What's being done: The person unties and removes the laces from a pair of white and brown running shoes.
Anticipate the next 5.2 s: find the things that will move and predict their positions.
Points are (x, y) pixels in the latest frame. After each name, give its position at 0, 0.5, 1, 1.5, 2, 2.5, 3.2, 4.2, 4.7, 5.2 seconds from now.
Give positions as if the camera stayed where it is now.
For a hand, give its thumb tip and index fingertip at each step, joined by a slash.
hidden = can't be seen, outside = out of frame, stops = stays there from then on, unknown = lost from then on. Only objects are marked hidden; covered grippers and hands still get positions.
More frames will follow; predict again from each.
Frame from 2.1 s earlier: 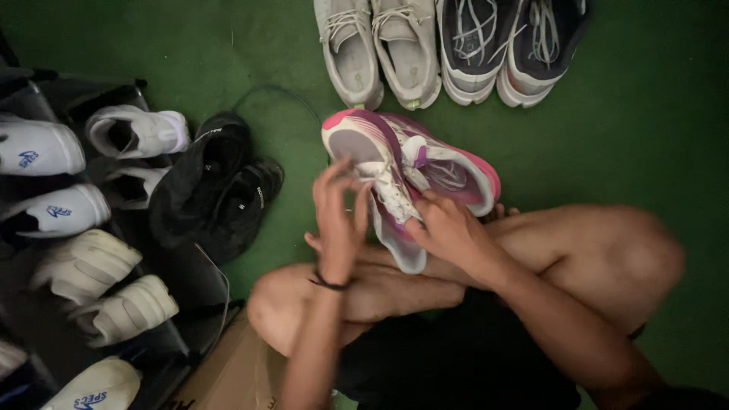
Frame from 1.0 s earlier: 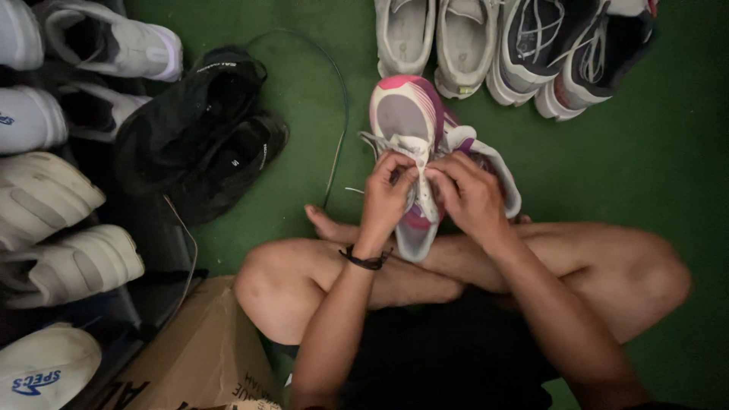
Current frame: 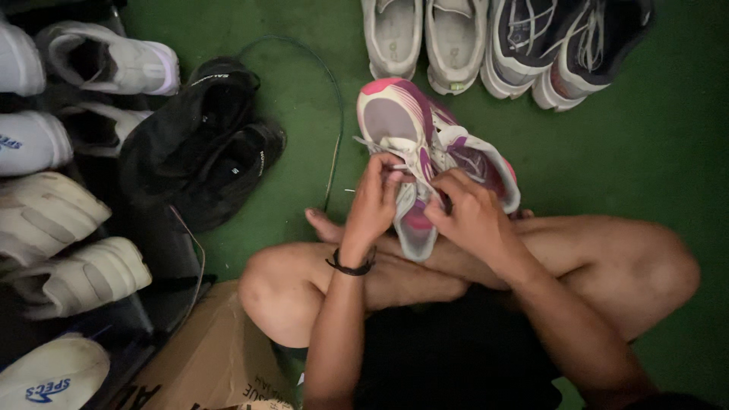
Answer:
pink and white running shoe: (403, 162) (406, 163) (405, 162) (409, 169) (409, 173) (417, 186) (423, 252) (421, 181) (438, 176) (407, 204)
white shoelace: (399, 159) (403, 158) (400, 156) (400, 159) (402, 154) (401, 231) (472, 344) (381, 178) (380, 184) (419, 219)
left hand: (400, 175)/(402, 166) (430, 190)/(416, 159) (422, 196)/(429, 169) (405, 181)/(399, 167) (391, 175)/(388, 171) (374, 285)/(350, 278) outside (417, 266)/(373, 226) (385, 226)/(410, 196) (346, 202)/(377, 197)
right hand: (429, 203)/(430, 186) (429, 167)/(434, 162) (440, 207)/(459, 148) (440, 208)/(434, 171) (445, 196)/(442, 182) (468, 196)/(447, 173) (489, 230)/(450, 220) (458, 210)/(462, 216) (442, 212)/(453, 192) (455, 261)/(433, 267)

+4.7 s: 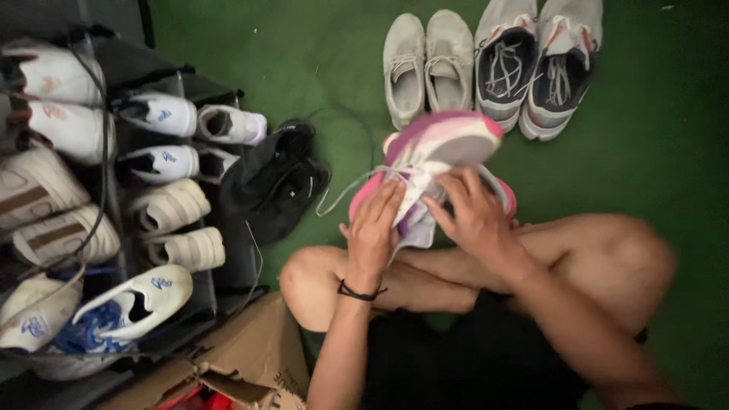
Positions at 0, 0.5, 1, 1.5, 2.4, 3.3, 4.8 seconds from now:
pink and white running shoe: (424, 171) (400, 188) (384, 179) (382, 179) (405, 212) (394, 260) (402, 265)
white shoelace: (382, 177) (405, 194) (406, 212) (411, 217) (410, 204) (431, 269) (433, 257)
left hand: (389, 213)/(403, 185) (357, 186)/(376, 180) (334, 169)/(358, 165) (337, 179)/(351, 162) (367, 218)/(382, 189) (378, 237)/(389, 239) (397, 249)/(393, 239)
right hand: (429, 198)/(434, 181) (433, 225)/(420, 235) (432, 235)/(405, 238) (445, 269)/(413, 265) (421, 250)/(438, 256) (431, 259)/(428, 253) (447, 261)/(436, 239)

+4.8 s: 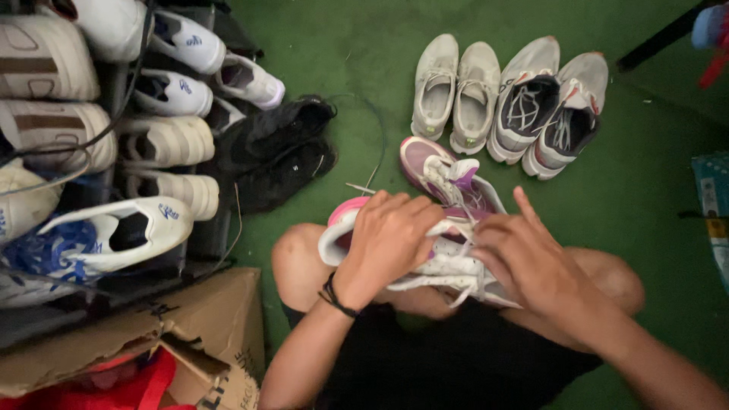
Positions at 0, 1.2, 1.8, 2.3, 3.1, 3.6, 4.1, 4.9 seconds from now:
pink and white running shoe: (433, 253) (463, 281) (422, 218) (426, 230) (430, 272) (435, 304) (424, 280) (445, 276)
white shoelace: (467, 251) (494, 262) (445, 220) (422, 203) (348, 217) (365, 180) (375, 155) (398, 188)
left hand: (427, 238)/(431, 226) (443, 243)/(439, 252) (385, 211)/(392, 200) (426, 250)/(402, 213) (302, 186)/(321, 198) unknown
right hand: (479, 257)/(476, 233) (518, 238)/(511, 254) (523, 267)/(564, 242) (453, 271)/(459, 247) (481, 302)/(479, 286) (483, 331)/(474, 307) (447, 325)/(452, 304) (481, 265)/(482, 259)

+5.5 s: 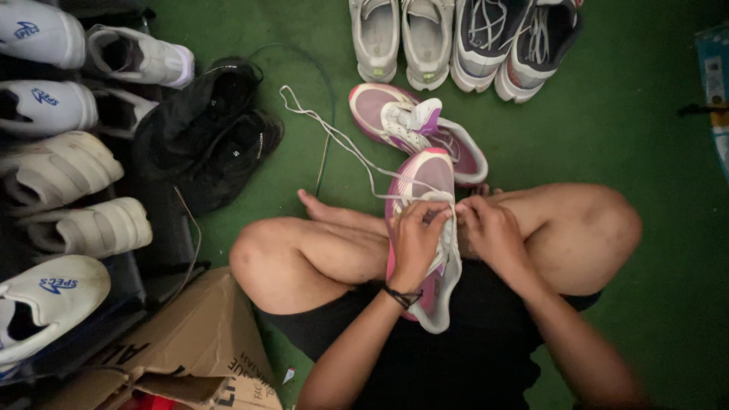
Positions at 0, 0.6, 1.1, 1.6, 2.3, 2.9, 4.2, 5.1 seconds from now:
white shoelace: (355, 154) (356, 155) (355, 153) (352, 145) (349, 132) (351, 143) (344, 144) (343, 143)
left hand: (452, 213)/(449, 208) (445, 214)/(444, 208) (439, 220)/(433, 209) (444, 207)/(449, 201) (425, 179)/(417, 178) (429, 235)/(410, 210) (400, 221)/(409, 206) (400, 217)/(399, 208)
right hand: (461, 208)/(460, 208) (456, 206)/(451, 210) (447, 237)/(459, 240) (450, 244)/(462, 252) (441, 244)/(456, 249) (450, 238)/(453, 231) (410, 204)/(418, 205) (424, 211)/(430, 208)

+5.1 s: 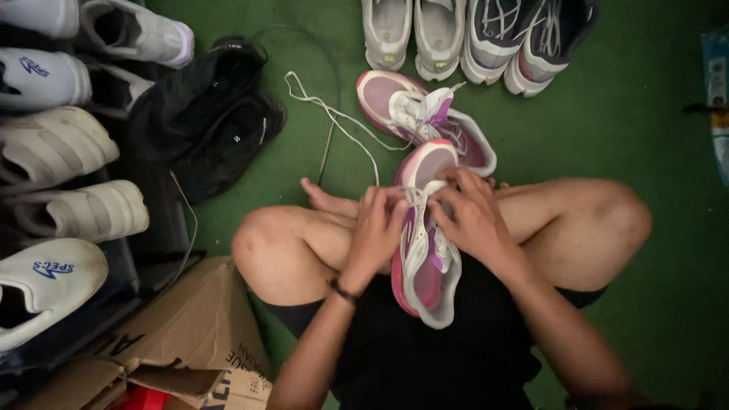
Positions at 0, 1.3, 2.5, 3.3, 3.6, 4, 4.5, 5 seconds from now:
pink and white running shoe: (428, 233) (387, 247) (381, 239) (387, 240) (392, 240) (428, 243) (421, 242) (354, 170)
white shoelace: (351, 131) (347, 128) (348, 128) (347, 127) (347, 129) (353, 125) (315, 153) (304, 230)
left hand: (408, 208)/(407, 200) (439, 261)/(427, 239) (406, 233)/(407, 224) (402, 223)/(403, 219) (401, 228)/(401, 222) (429, 203)/(423, 191) (266, 220)/(259, 206) outside
right hand: (431, 204)/(437, 200) (421, 201)/(422, 204) (441, 202)/(429, 200) (438, 203)/(440, 201) (436, 212)/(443, 187) (437, 261)/(463, 226) (447, 259)/(452, 239) (454, 159)/(452, 140)

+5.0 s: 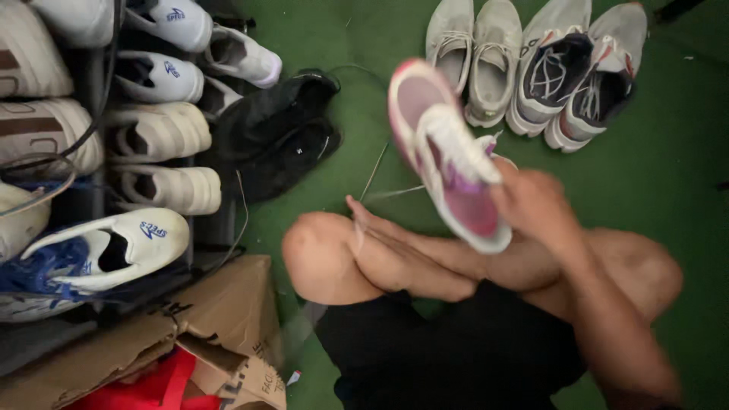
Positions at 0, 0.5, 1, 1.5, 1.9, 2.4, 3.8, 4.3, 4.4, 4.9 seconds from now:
pink and white running shoe: (450, 157) (386, 164) (391, 170) (391, 170) (391, 170) (383, 159) (393, 158) (396, 169) (396, 167) (342, 26)
pink and white running shoe: (492, 154) (492, 154) (492, 154) (492, 154) (492, 154) (492, 154) (463, 158) (446, 155) (446, 151) (408, 3)
white shoelace: (364, 222) (392, 305) (428, 267) (438, 226) (407, 229) (469, 184) hidden hidden hidden hidden
left hand: (88, 390)/(134, 358) (430, 282)/(436, 268) (431, 243)/(411, 196) (438, 218)/(445, 231) (343, 168)/(365, 187) (416, 192)/(410, 176) (406, 179)/(378, 169) (406, 196)/(380, 170) (405, 203)/(384, 178) (348, 224)/(340, 221)
right hand: (495, 189)/(496, 173) (405, 162)/(413, 160) (452, 251)/(449, 240) (455, 217)/(433, 196) (438, 258)/(432, 242) (551, 151)/(520, 157) (471, 191)/(487, 183) (424, 186)/(444, 180) (431, 189)/(445, 183) (378, 42)/(400, 37)

